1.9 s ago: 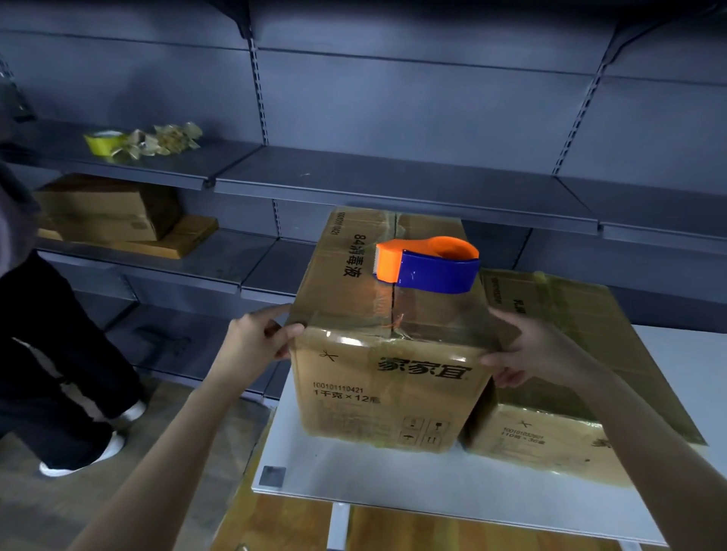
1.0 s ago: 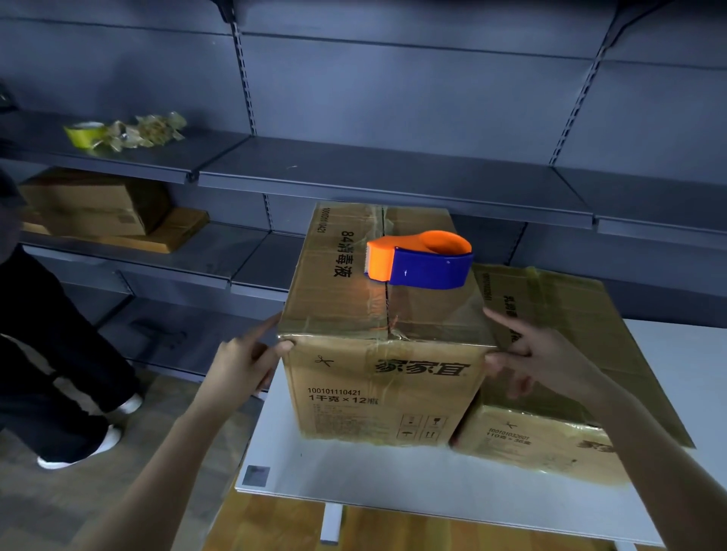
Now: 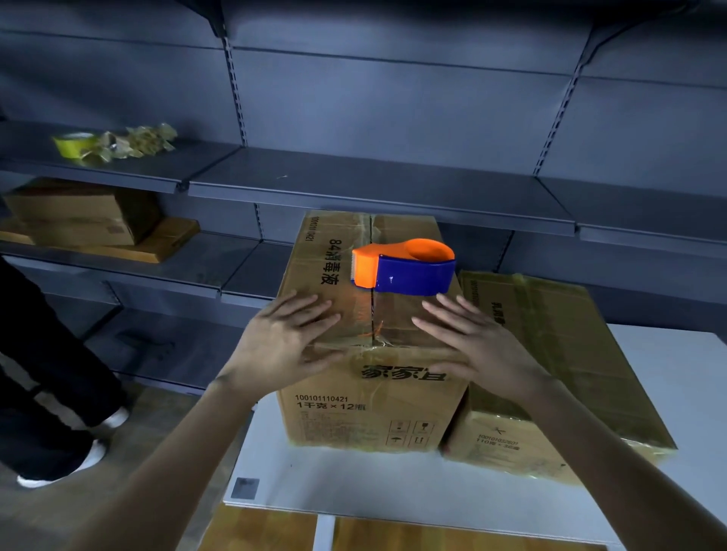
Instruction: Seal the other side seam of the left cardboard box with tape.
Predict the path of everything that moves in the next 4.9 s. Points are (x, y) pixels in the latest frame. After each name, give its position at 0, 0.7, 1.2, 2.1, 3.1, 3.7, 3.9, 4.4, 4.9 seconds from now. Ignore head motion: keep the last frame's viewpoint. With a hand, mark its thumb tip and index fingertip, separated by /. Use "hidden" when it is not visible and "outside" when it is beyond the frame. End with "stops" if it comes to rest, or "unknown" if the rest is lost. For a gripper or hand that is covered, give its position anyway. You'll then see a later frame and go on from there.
orange and blue tape dispenser: (404, 267) (404, 267) (404, 267) (404, 267) (404, 267) (404, 267) (404, 267) (417, 267) (535, 318)
left hand: (345, 349)/(336, 318) (389, 340)/(377, 300) (331, 341)/(319, 286) (375, 353)/(360, 316) (270, 362)/(275, 315) (312, 328)/(287, 323) (370, 328)/(359, 301) (396, 364)/(394, 323) (404, 353)/(400, 323)
right hand: (427, 362)/(414, 312) (386, 345)/(378, 300) (423, 347)/(409, 309) (389, 354)/(388, 321) (466, 361)/(448, 320) (444, 344)/(441, 325) (420, 293)/(420, 266) (419, 281)/(429, 266) (519, 332)/(536, 328)

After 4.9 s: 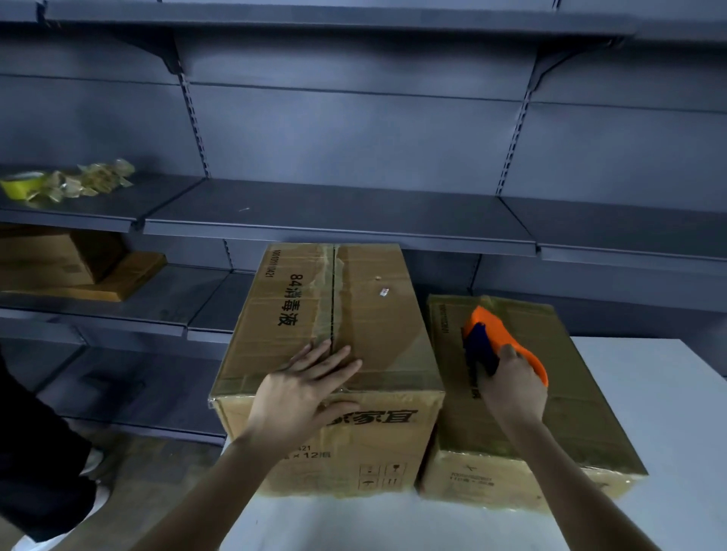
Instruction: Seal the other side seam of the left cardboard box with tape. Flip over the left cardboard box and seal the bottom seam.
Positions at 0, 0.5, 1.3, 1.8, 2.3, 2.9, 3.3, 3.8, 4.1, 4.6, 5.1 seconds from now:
large cardboard box with green stripe: (329, 368) (329, 368) (334, 376) (332, 376) (298, 378) (294, 370) (270, 369) (306, 369) (306, 370) (288, 361) (305, 354)
orange and blue tape dispenser: (500, 347) (486, 373) (498, 381) stops
left hand: (359, 401)/(357, 365) (357, 400)/(356, 363) (333, 406)/(318, 365) (294, 406)/(258, 338) (357, 390)/(332, 290) (238, 415)/(212, 335) (273, 406)/(259, 327) (265, 404)/(254, 350) (246, 415)/(235, 351) (262, 389)/(253, 304) (317, 379)/(292, 287)
right hand: (484, 363)/(501, 357) (469, 387)/(486, 376) (335, 404)/(348, 343) (335, 410)/(343, 349) (333, 422)/(371, 317) (259, 378)/(256, 319) (317, 389)/(322, 343) (276, 411)/(286, 336) (257, 413)/(261, 354) (276, 394)/(290, 333) (314, 392)/(340, 321)

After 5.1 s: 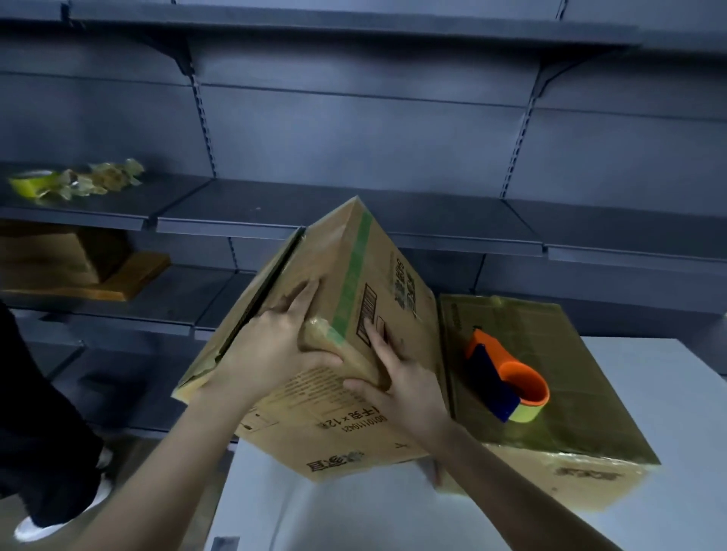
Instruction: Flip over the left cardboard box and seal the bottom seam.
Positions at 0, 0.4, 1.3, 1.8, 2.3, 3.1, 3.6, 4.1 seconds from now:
large cardboard box with green stripe: (329, 347) (306, 351) (324, 356) (341, 376) (330, 382) (364, 372) stops
left hand: (349, 368)/(320, 280) (392, 375)/(390, 316) (323, 344)/(298, 306) (267, 355)/(305, 312) (320, 449)/(308, 341) (374, 335)/(358, 301) (388, 337)/(368, 306) (520, 351)/(512, 332)
right hand: (343, 382)/(367, 314) (367, 414)/(393, 354) (325, 364)/(330, 335) (320, 369)/(352, 325) (360, 365)/(344, 341) (400, 323)/(389, 303) (418, 333)/(405, 314) (540, 357)/(537, 371)

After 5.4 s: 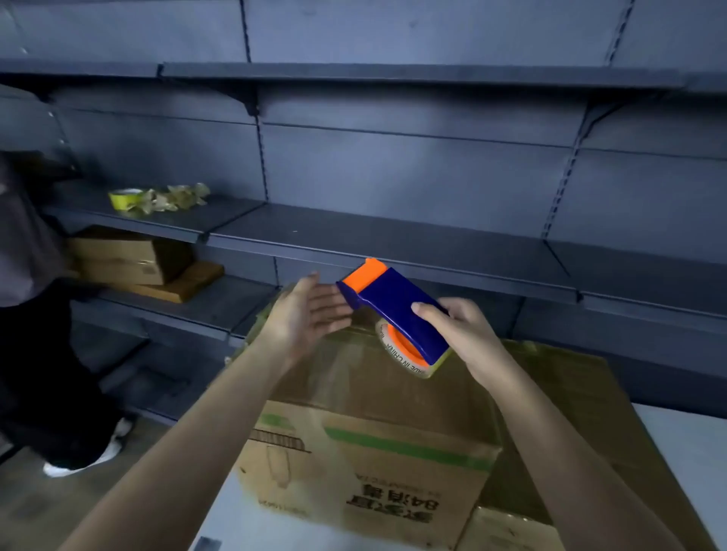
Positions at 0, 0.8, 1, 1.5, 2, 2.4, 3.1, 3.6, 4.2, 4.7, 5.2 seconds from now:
large cardboard box with green stripe: (373, 415) (373, 415) (373, 415) (373, 415) (373, 415) (373, 415) (373, 415) (373, 415) (365, 383) (369, 385) (369, 391)
orange and blue tape dispenser: (399, 315) (335, 330) (342, 328) (323, 318) (362, 312) (372, 321) (381, 326) (380, 332) (366, 330) (415, 333) (415, 340)
left hand: (321, 277)/(343, 292) (252, 319)/(246, 320) (254, 311)/(240, 314) (242, 302)/(228, 302) (203, 274)/(192, 285) (219, 286)/(211, 301) (249, 341)/(246, 352) (254, 302)/(264, 300) (281, 320)/(283, 295) (290, 318)/(295, 298) (310, 317)/(294, 296)
right hand: (407, 301)/(405, 317) (297, 305)/(305, 310) (308, 301)/(316, 306) (268, 276)/(294, 304) (297, 270)/(331, 291) (310, 276)/(341, 298) (312, 283)/(343, 305) (311, 294)/(325, 293) (312, 289)/(319, 295) (372, 291)/(378, 301) (394, 315)/(389, 325)

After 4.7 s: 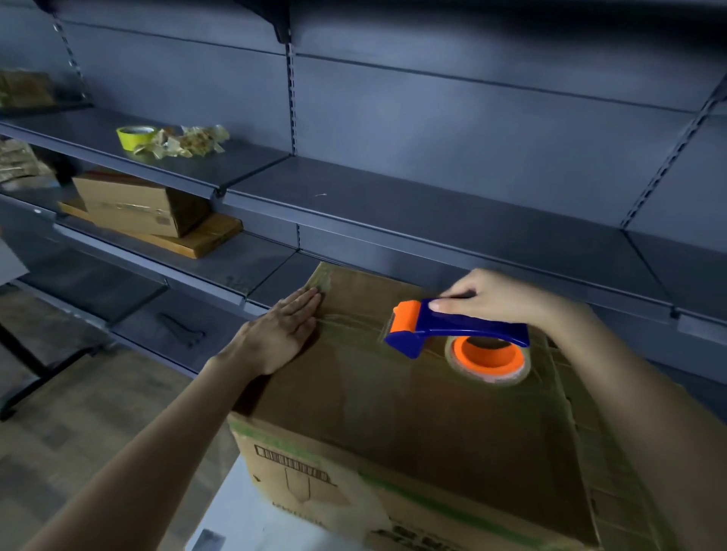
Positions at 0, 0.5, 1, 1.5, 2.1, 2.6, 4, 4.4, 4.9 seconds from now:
large cardboard box with green stripe: (409, 409) (407, 415) (401, 417) (403, 409) (385, 416) (337, 407) (351, 404) (344, 404) (341, 408)
orange and blue tape dispenser: (461, 337) (475, 347) (478, 347) (630, 379) (606, 395) (587, 406) (606, 458) (601, 456) (610, 485)
left hand: (318, 316)/(325, 288) (342, 316)/(324, 286) (372, 327)/(373, 292) (379, 325)/(377, 292) (438, 350)/(438, 311) (391, 337)/(395, 302) (507, 383)/(501, 334) (512, 388)/(495, 333) (509, 381)/(495, 332)
right hand: (428, 298)/(431, 308) (459, 339)/(444, 343) (464, 338)/(446, 337) (608, 365)/(564, 353) (569, 374)/(545, 372) (564, 391)/(529, 382) (560, 429)/(559, 440) (551, 423)/(559, 438) (562, 448)/(570, 460)

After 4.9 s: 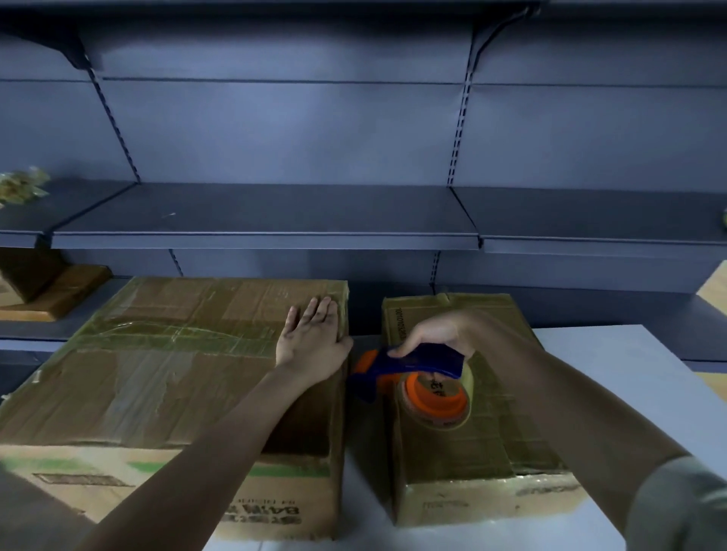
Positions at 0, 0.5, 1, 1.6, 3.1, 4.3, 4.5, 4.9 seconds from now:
large cardboard box with green stripe: (193, 403) (192, 403) (192, 403) (192, 403) (195, 412) (209, 404) (228, 402) (271, 384)
orange and blue tape dispenser: (416, 378) (446, 359) (427, 356) (434, 367) (451, 373) stops
left hand: (347, 328)/(332, 292) (337, 340)/(330, 292) (345, 337)/(337, 298) (294, 337)/(283, 303) (186, 354)/(181, 321) (171, 375)/(186, 332) (214, 371)/(213, 331) (272, 353)/(253, 321)
right hand: (394, 367)/(407, 375) (422, 334)/(430, 351) (403, 333)/(411, 347) (408, 374)/(420, 332) (194, 360)/(220, 322) (209, 349)/(246, 313) (241, 344)/(258, 307) (290, 320)/(291, 297)

